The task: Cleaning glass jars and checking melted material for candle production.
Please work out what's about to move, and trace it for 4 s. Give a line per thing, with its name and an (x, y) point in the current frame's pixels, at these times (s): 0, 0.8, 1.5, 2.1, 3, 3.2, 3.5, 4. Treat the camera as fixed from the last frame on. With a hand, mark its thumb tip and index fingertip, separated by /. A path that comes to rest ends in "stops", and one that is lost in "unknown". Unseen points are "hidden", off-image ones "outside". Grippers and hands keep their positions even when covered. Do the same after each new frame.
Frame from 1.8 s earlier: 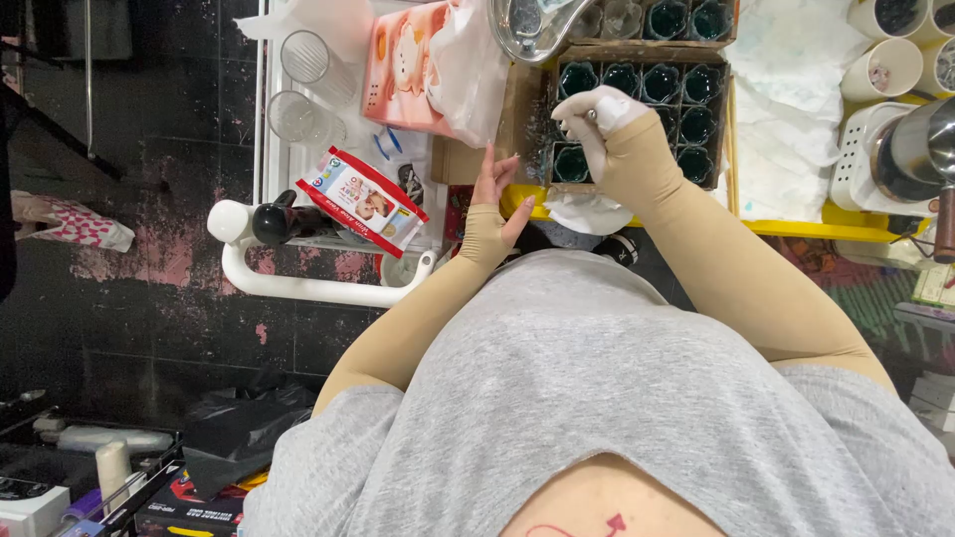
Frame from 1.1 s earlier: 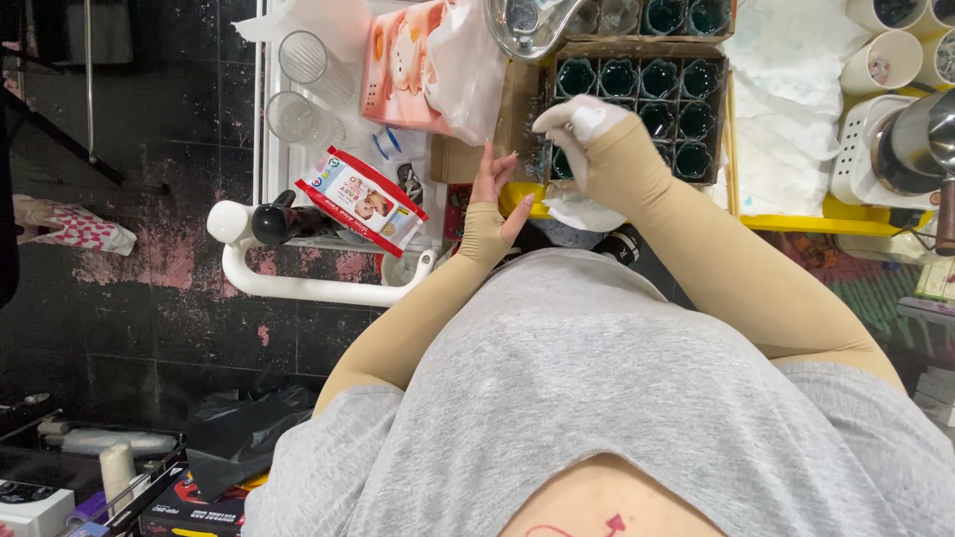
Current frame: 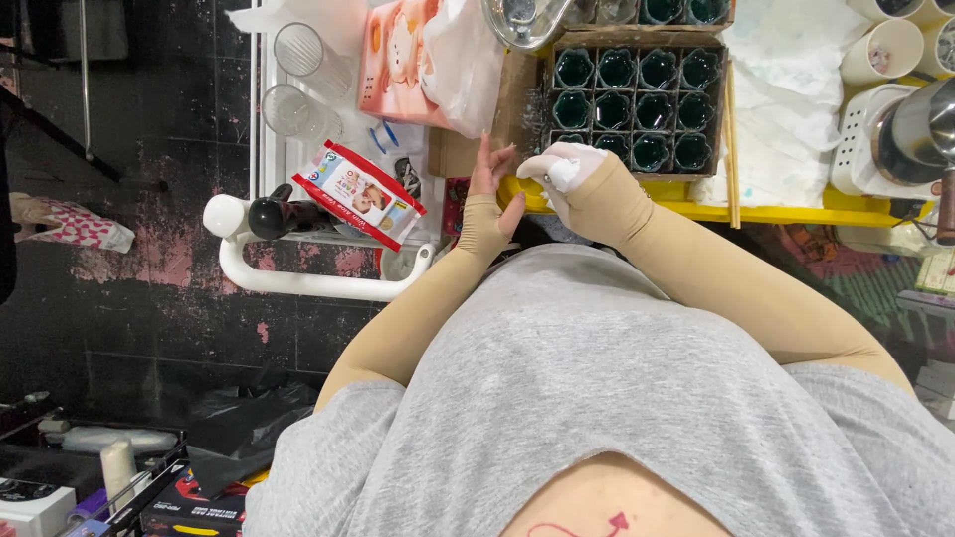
long thin metal stirring spoon: (542, 173) (577, 138) outside outside outside outside outside outside
left hand: (517, 198)/(481, 136) (512, 202)/(481, 133) (510, 186)/(483, 136) (834, 252)/(808, 245) (899, 272)/(876, 274) (898, 276)/(867, 281) (885, 276)/(852, 269) (749, 245)/(741, 223)
right hand: (544, 182)/(526, 172) (591, 122)/(583, 118) outside outside outside outside outside outside

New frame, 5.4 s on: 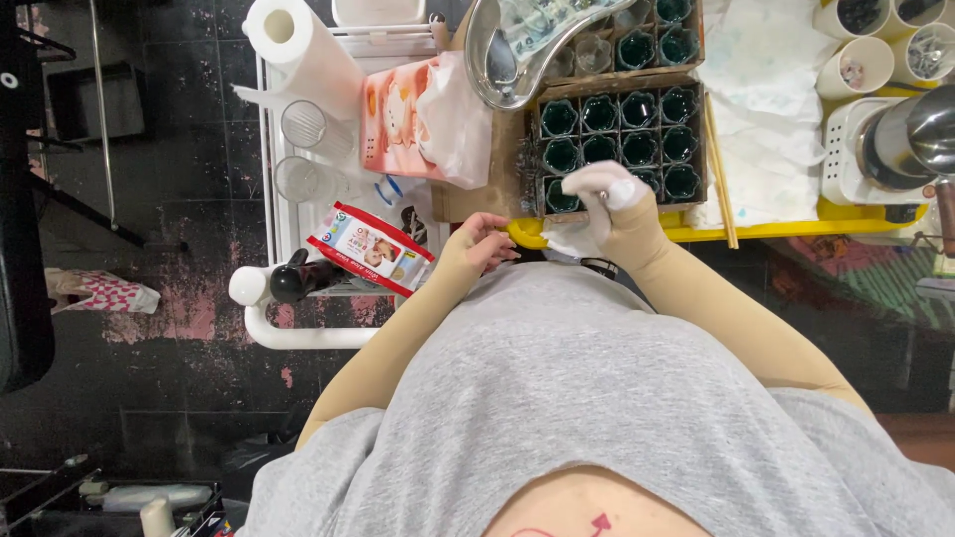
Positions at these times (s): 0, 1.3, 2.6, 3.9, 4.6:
long thin metal stirring spoon: (597, 194) (584, 192) (591, 198) (573, 235) (577, 236)
right hand: (580, 188)/(570, 188) (576, 190)/(565, 186) (577, 190)/(570, 187) (572, 236)/(557, 232) (569, 234)/(556, 226)

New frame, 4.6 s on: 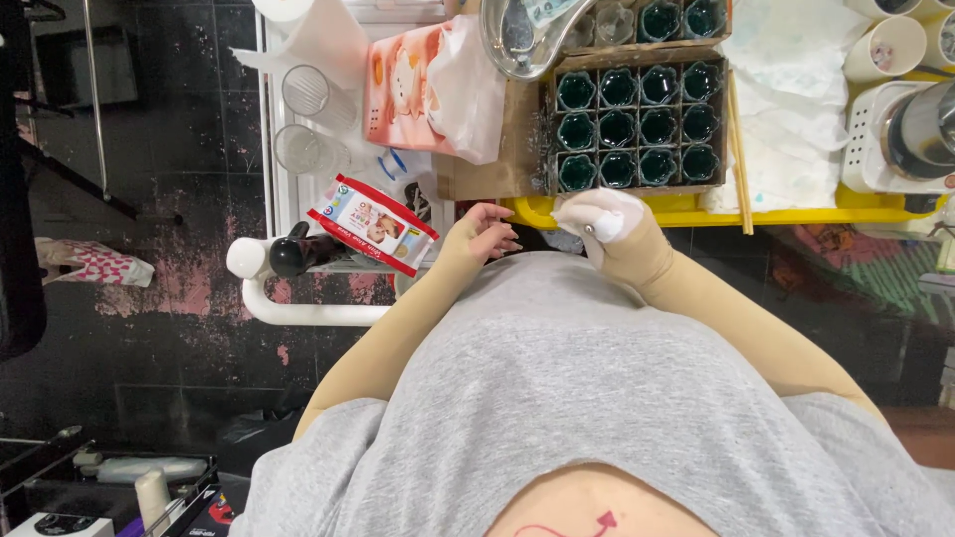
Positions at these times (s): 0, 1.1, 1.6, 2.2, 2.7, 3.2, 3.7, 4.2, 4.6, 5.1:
long thin metal stirring spoon: (585, 227) (591, 227) (589, 207) (581, 204) (585, 203) (583, 196) (580, 197) (572, 170) (554, 166) (572, 192)
right hand: (577, 225)/(563, 217) (575, 220)/(564, 215) (579, 198)/(569, 195) (569, 197)/(562, 194) (576, 194)/(566, 188) (577, 189)/(565, 185) (569, 194)/(561, 189) (566, 169)/(556, 162) (550, 168)/(541, 160) (569, 194)/(556, 188)

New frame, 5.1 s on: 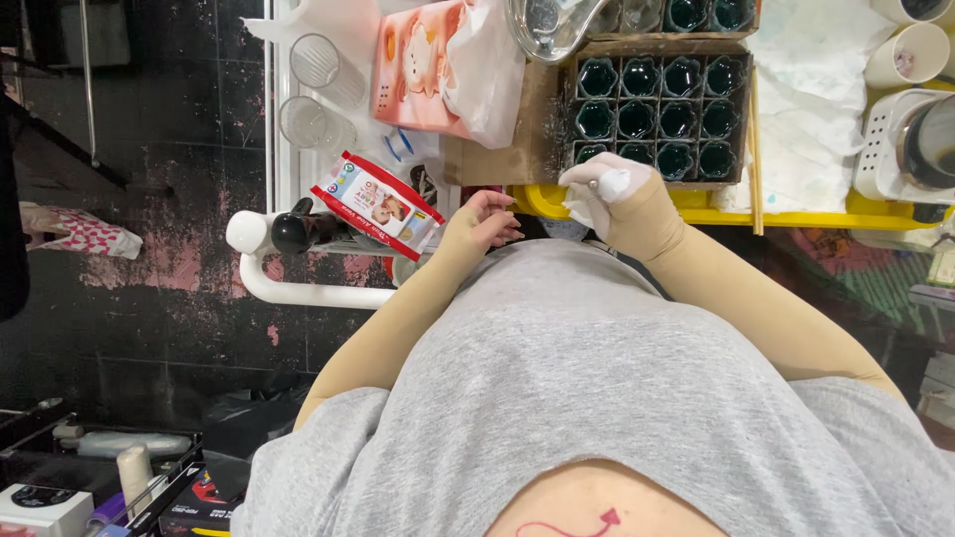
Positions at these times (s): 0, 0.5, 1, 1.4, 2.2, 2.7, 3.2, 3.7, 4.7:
long thin metal stirring spoon: (583, 185) (737, 134) outside outside outside outside (700, 162) (914, 124) outside
small steel saucepan with wooden handle: (933, 140) (933, 140) (933, 140) (933, 140) (933, 140) (933, 140) (933, 140) (933, 140) outside
left hand: (505, 214)/(508, 202) (508, 213)/(510, 200) (594, 178)/(596, 168) (793, 225)/(780, 222) (871, 252)/(855, 251) (735, 224)/(734, 220) (486, 167)/(488, 166) (552, 179)/(553, 177) (888, 227)/(866, 237)
right hand: (580, 187)/(567, 180) (831, 130)/(817, 122) outside outside outside outside (768, 154)/(761, 141) outside outside

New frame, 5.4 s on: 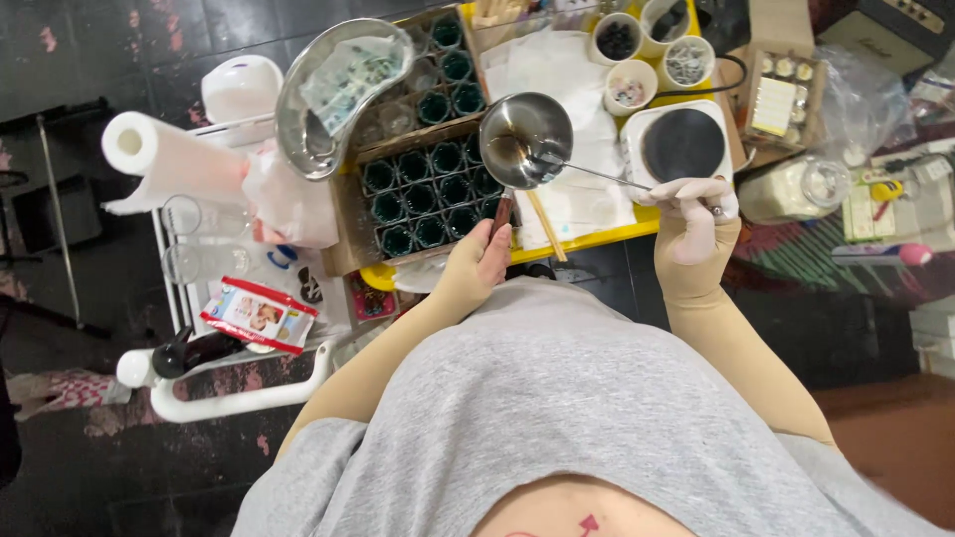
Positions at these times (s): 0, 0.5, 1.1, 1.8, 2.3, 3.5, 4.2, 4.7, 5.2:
long thin metal stirring spoon: (627, 183) (616, 193) (641, 178) (680, 187) (668, 187) (650, 175) (617, 183) (626, 182) (497, 209)
small steel saucepan with wooden handle: (525, 143) (495, 148) (511, 150) (539, 159) (541, 167) (498, 167) (448, 176) (427, 184) (260, 214)
left hand: (508, 231)/(505, 248) (488, 235)/(487, 251) (497, 238)/(497, 254) (512, 240)/(517, 252) (514, 245)/(512, 264) (493, 244)/(497, 260) (454, 252)/(456, 272) (440, 260)/(444, 275) (325, 283)/(339, 297)
right hand: (685, 196)/(685, 194) (675, 201)/(671, 204) (725, 185)/(727, 164) (763, 194)/(766, 179) (739, 193)/(737, 190) (733, 174)/(731, 156) (698, 186)/(695, 169) (708, 179)/(703, 157) (502, 195)/(489, 204)

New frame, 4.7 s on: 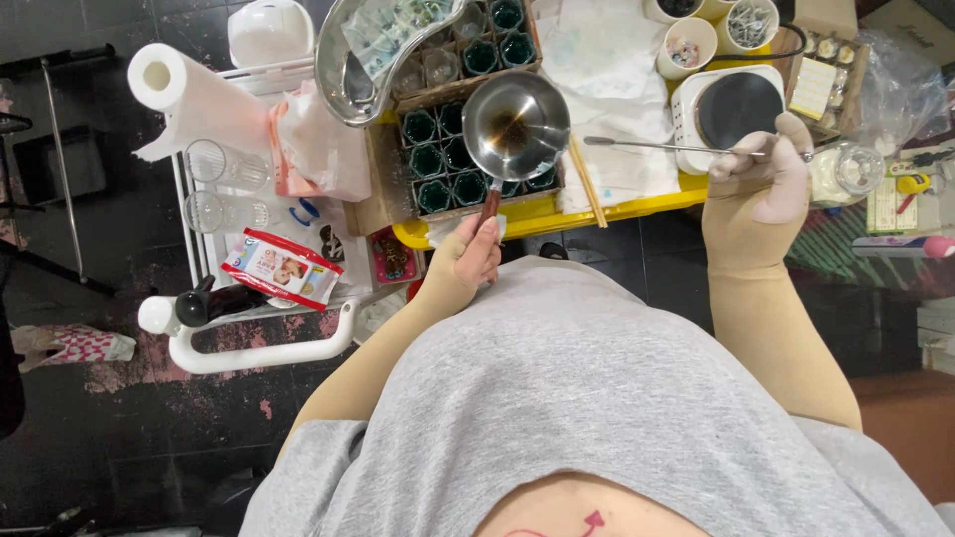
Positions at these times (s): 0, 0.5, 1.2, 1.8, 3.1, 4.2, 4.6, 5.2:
long thin metal stirring spoon: (695, 148) (573, 165) (448, 138) (457, 137) (463, 133) (476, 100) (480, 98) (484, 120)
small steel saucepan with wooden handle: (515, 128) (354, 145) (354, 163) (362, 162) (362, 162) (369, 163) stops
left hand: (493, 223)/(495, 240) (373, 243)/(385, 259) (371, 258)/(383, 273) (376, 259)/(386, 276) stops
right hand: (788, 144)/(785, 121) (580, 149)/(565, 160) (445, 143)/(441, 148) (449, 132)/(452, 141) (457, 108)/(461, 119) (497, 54)/(498, 67) (507, 52)/(508, 64) (495, 74)/(496, 87)

